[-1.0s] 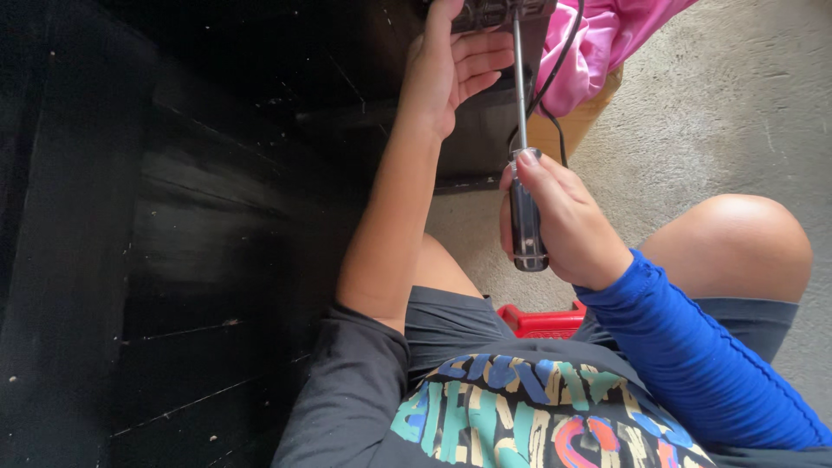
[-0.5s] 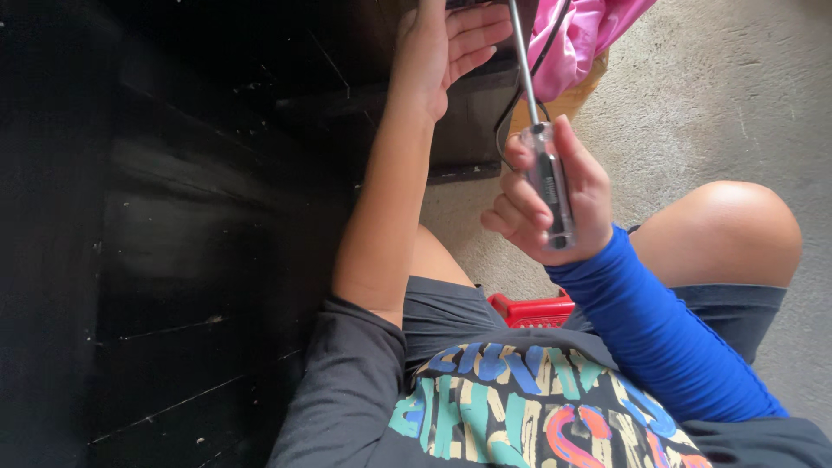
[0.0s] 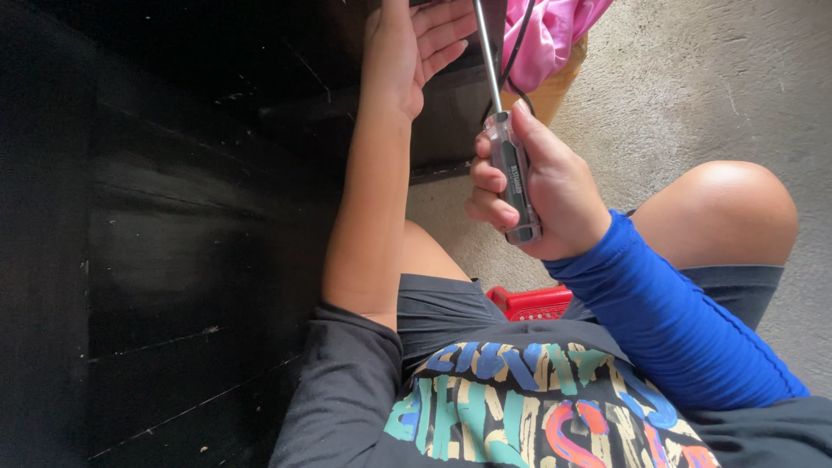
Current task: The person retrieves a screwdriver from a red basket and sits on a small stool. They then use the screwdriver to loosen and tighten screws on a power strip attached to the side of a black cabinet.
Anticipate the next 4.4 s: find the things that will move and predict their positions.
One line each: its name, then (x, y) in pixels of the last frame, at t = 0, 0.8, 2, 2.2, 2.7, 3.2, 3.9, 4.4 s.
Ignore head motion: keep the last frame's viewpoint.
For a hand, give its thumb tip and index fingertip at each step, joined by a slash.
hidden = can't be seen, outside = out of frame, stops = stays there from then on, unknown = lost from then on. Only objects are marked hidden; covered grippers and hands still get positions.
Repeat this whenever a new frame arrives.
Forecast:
screwdriver with clear and black handle: (501, 133) (503, 142) (518, 129) (510, 132) (514, 146) (496, 160) (491, 157) (489, 155)
left hand: outside outside outside outside outside outside/(436, 3) (416, 3)/(451, 13) outside
right hand: (525, 107)/(488, 152) (517, 117)/(489, 152) (521, 97)/(509, 133) (527, 107)/(493, 137) (519, 128)/(486, 134) (502, 143)/(475, 148) (496, 141)/(467, 145) (495, 139)/(467, 146)

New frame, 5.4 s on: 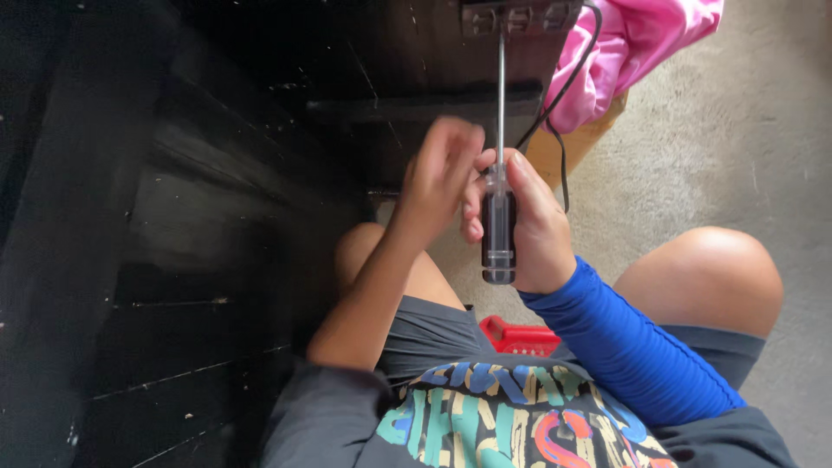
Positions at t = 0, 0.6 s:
left hand: (472, 142)/(474, 149) (467, 211)/(508, 227)
right hand: (519, 159)/(484, 162) (557, 93)/(536, 113)

